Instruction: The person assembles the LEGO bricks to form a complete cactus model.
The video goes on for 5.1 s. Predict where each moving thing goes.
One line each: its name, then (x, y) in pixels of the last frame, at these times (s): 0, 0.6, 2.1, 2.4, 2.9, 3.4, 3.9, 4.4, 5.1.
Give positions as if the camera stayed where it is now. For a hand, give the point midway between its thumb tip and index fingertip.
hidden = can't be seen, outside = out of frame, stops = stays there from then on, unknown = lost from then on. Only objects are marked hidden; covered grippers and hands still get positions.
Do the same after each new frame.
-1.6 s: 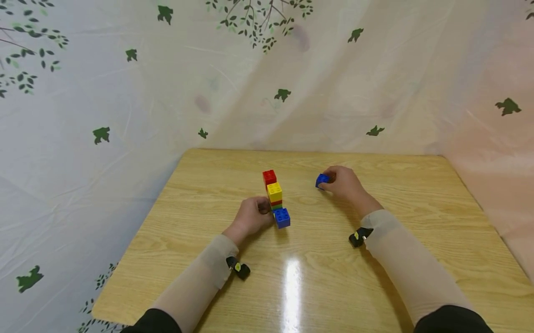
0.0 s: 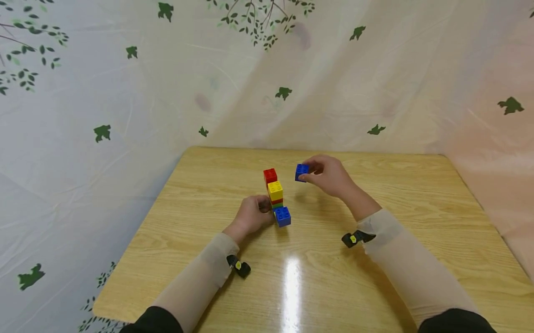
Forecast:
blue square LEGO brick: (302, 172) (292, 173) (275, 181) (275, 182) (276, 182) (275, 182) (275, 182) (276, 180) (281, 180)
right hand: (302, 171) (291, 172) (274, 179) (274, 180) (274, 179) (275, 178) (281, 182) (290, 213) (299, 206)

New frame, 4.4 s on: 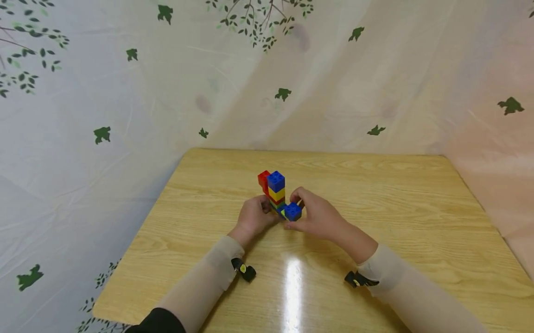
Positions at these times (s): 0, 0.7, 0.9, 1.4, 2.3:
blue square LEGO brick: (276, 181) (281, 181) (283, 183) (285, 184) (290, 177)
multicolored LEGO cactus model: (278, 202) (280, 201) (283, 203) (285, 203) (289, 205)
left hand: (280, 211) (281, 211) (277, 210) (270, 189) (276, 193)
right hand: (289, 214) (299, 207) (302, 206) (303, 206) (309, 205)

